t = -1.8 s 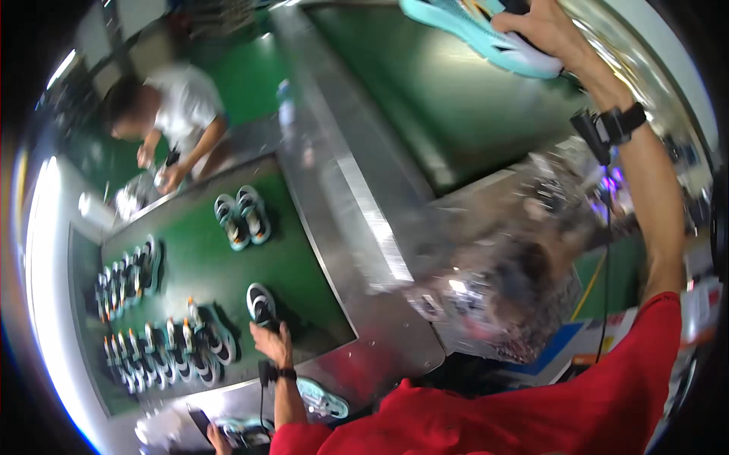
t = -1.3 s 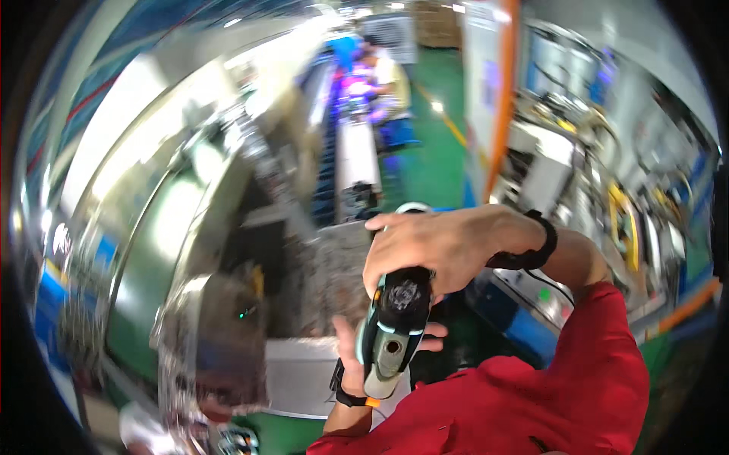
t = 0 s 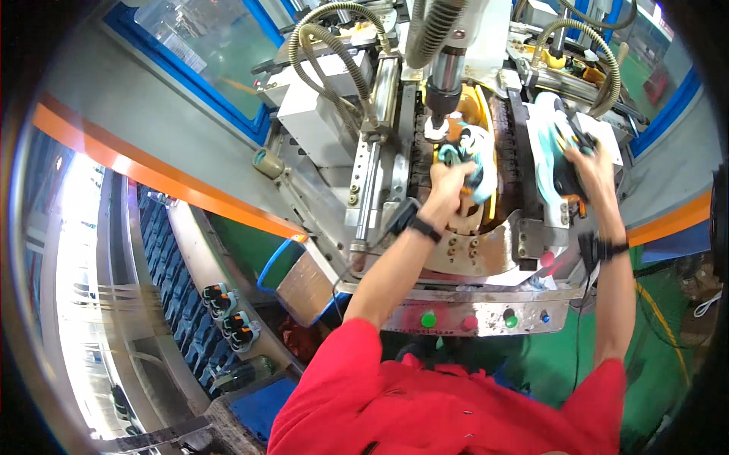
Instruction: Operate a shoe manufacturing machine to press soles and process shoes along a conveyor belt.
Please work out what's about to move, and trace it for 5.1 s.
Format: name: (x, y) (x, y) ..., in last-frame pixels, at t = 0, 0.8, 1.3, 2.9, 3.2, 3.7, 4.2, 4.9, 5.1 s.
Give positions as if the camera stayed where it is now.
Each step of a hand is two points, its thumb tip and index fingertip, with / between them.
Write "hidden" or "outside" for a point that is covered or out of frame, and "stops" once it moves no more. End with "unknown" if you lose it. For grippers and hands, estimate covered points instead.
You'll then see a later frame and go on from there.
black and turquoise sneaker: (560, 157) (457, 164) (457, 164) (457, 164) (457, 164) (457, 164) (526, 155) (488, 232) (387, 318)
black and turquoise sneaker: (469, 163) (325, 397) (350, 451) outside stops
black and turquoise sneaker: hidden hidden hidden outside outside outside (612, 266) (540, 156) (506, 158)
left hand: (473, 168)/(467, 163) (342, 410)/(333, 402) (360, 448)/(360, 442) outside outside (379, 409)/(368, 374) (541, 185)/(511, 167) (476, 255)/(473, 244) (381, 356)/(375, 333)
right hand: (569, 153)/(581, 139) (422, 251)/(415, 240) (402, 276)/(399, 273) outside unknown

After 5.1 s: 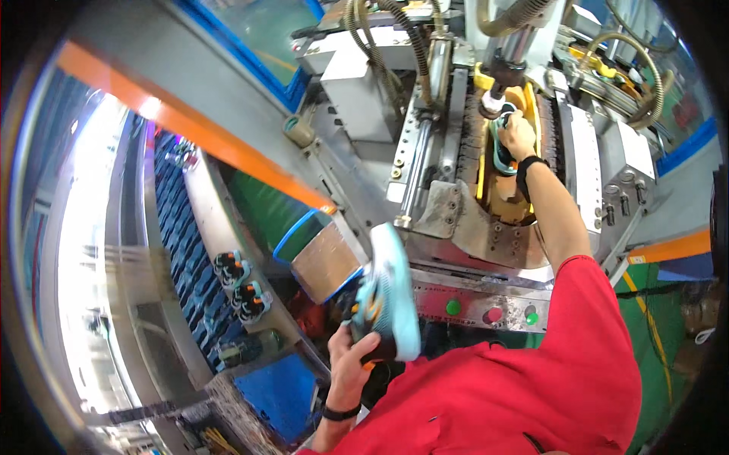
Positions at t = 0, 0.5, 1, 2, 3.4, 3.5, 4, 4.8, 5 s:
black and turquoise sneaker: (384, 298) (383, 387) (367, 450) outside hidden hidden hidden hidden hidden
black and turquoise sneaker: (505, 142) (512, 179) (512, 179) (512, 179) (512, 179) (512, 179) (544, 157) (382, 368) (375, 392)
black and turquoise sneaker: hidden hidden hidden outside (488, 271) (542, 256) (620, 274) (528, 155) (529, 138)
left hand: (376, 335)/(371, 313) (390, 401)/(387, 394) (370, 450)/(372, 448) outside (508, 364)/(494, 330) (556, 321)/(543, 285) (551, 177)/(525, 157) (379, 396)/(371, 380) (386, 412)/(373, 402)
right hand: (503, 126)/(513, 117) (437, 284)/(433, 280) (372, 277)/(366, 270) outside (533, 354)/(547, 316) (579, 318)/(593, 289) (642, 295)/(654, 279) (536, 150)/(548, 138) (525, 182)/(529, 163)

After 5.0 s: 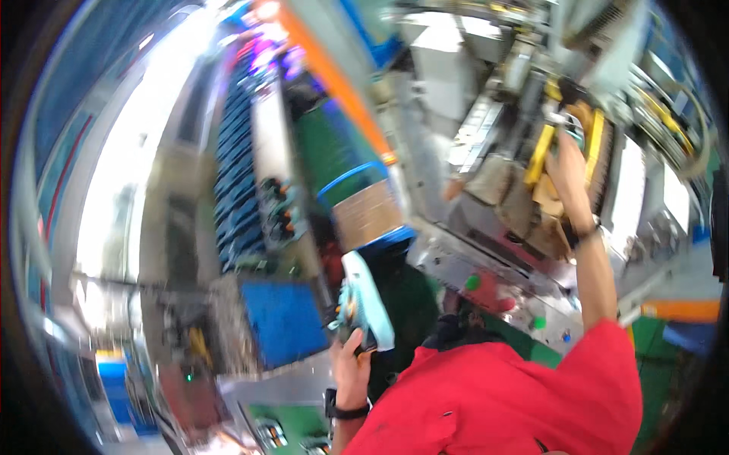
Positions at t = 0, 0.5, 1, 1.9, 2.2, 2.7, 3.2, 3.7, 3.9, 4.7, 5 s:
black and turquoise sneaker: (362, 305) (361, 376) (299, 406) (262, 405) (267, 413) stops
black and turquoise sneaker: (569, 134) (574, 150) (574, 150) (574, 150) (574, 150) (574, 150) (574, 150) (574, 150) (570, 158) (443, 250) (362, 301)
black and turquoise sneaker: hidden hidden hidden (133, 324) (147, 363) (136, 404) (264, 350) (597, 266) (627, 283) (576, 174) (571, 157)
left hand: (366, 340)/(358, 326) (374, 374)/(374, 365) (310, 400)/(315, 400) (274, 397)/(277, 407) (299, 398)/(305, 403) (259, 400)/(266, 381) (268, 353)/(287, 322) (572, 240)/(555, 214) (589, 188)/(564, 167) (429, 284)/(432, 262) (358, 329)/(355, 319)
right hand: (550, 157)/(557, 141) (472, 246)/(471, 244) (278, 223)/(275, 215) (132, 307)/(126, 297) (147, 342)/(138, 335) (145, 374)/(128, 363) (294, 351)/(275, 299) (598, 288)/(614, 267) (629, 304)/(645, 290) (581, 154)/(591, 153) (565, 163)/(574, 149)

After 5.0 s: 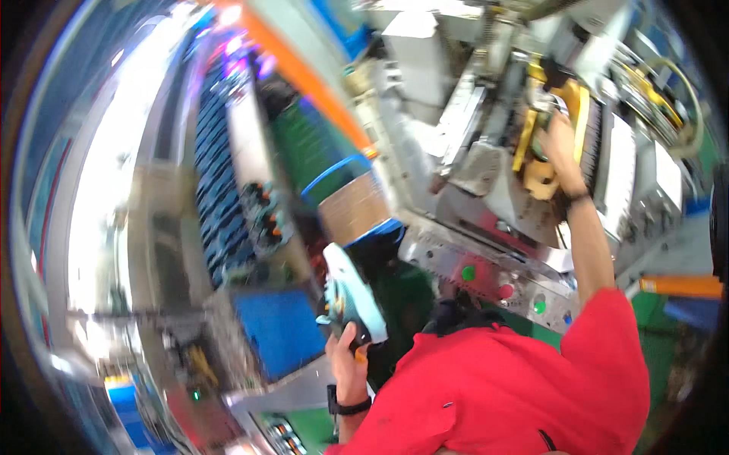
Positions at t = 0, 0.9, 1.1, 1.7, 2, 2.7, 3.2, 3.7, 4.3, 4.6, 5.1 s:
black and turquoise sneaker: (351, 298) (331, 413) (326, 425) (323, 439) (322, 434) (325, 440) stops
black and turquoise sneaker: (549, 123) hidden hidden hidden hidden hidden (644, 271) (596, 160) (568, 220) (413, 274) (369, 384)
black and turquoise sneaker: hidden hidden hidden hidden (141, 369) (172, 443) (515, 389) (640, 282) (604, 169) (580, 159) (657, 297)
left hand: (351, 328)/(347, 317) (338, 408)/(342, 409) (333, 422)/(340, 425) (339, 426)/(340, 438) (340, 424)/(341, 435) (225, 403)/(243, 375) (498, 323)/(495, 289) (592, 179)/(566, 152) (533, 242)/(530, 227) (388, 314)/(384, 291) (386, 363)/(388, 352)
right hand: (544, 128)/(552, 113) (275, 245)/(265, 242) (149, 303)/(139, 310) unknown

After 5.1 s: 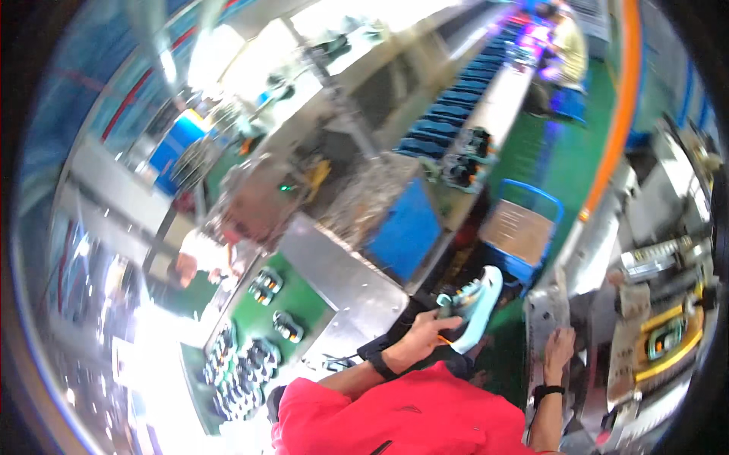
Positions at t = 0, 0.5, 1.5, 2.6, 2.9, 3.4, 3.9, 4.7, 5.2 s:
black and turquoise sneaker: (470, 309) (342, 312) (272, 273) hidden hidden hidden hidden (279, 273) (279, 273)
black and turquoise sneaker: (665, 339) (665, 339) (665, 339) (665, 339) (665, 339) (665, 367) (637, 369) (476, 342) (348, 328)
black and turquoise sneaker: hidden hidden (234, 136) (548, 343) (593, 439) outside (660, 380) (659, 376) hidden
left hand: (457, 320)/(463, 315) (359, 319)/(361, 320) (295, 281)/(288, 287) (525, 349)/(543, 335) (591, 426)/(606, 401) (650, 384)/(661, 355) (617, 365)/(617, 361) (462, 347)/(465, 344) (353, 330)/(354, 332)
right hand: (559, 333)/(562, 329) (545, 240)/(547, 229) (249, 126)/(243, 113) (518, 390)/(583, 369) (575, 451)/(596, 449) unknown

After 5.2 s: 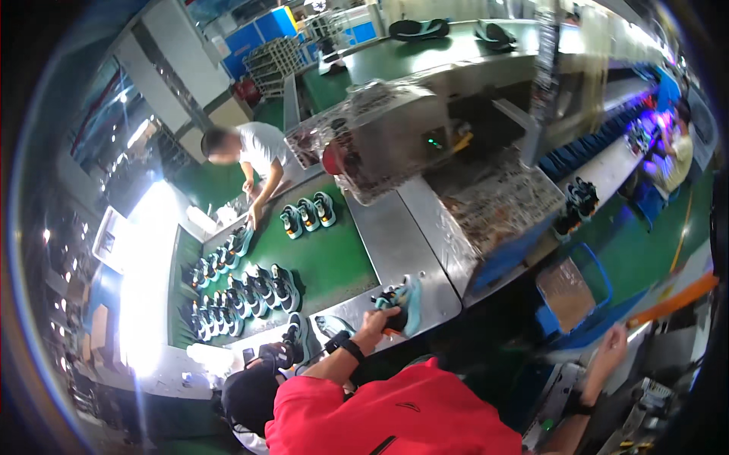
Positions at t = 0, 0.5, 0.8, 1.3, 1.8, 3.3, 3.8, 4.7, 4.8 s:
black and turquoise sneaker: (399, 307) (308, 257) (301, 257) (307, 250) hidden hidden hidden (313, 263) (313, 263)
black and turquoise sneaker: hidden hidden hidden hidden hidden hidden (581, 356) (423, 322) (409, 307)
black and turquoise sneaker: hidden hidden hidden (371, 52) (556, 278) hidden outside hidden hidden
left hand: (399, 310)/(396, 311) (334, 278)/(318, 280) (331, 283)/(313, 285) (328, 281)/(309, 279) (516, 246)/(546, 315) outside (563, 357)/(567, 347) (417, 325)/(416, 326) (407, 310)/(406, 314)
right hand: (611, 332)/(617, 327) (411, 29)/(418, 19) unknown

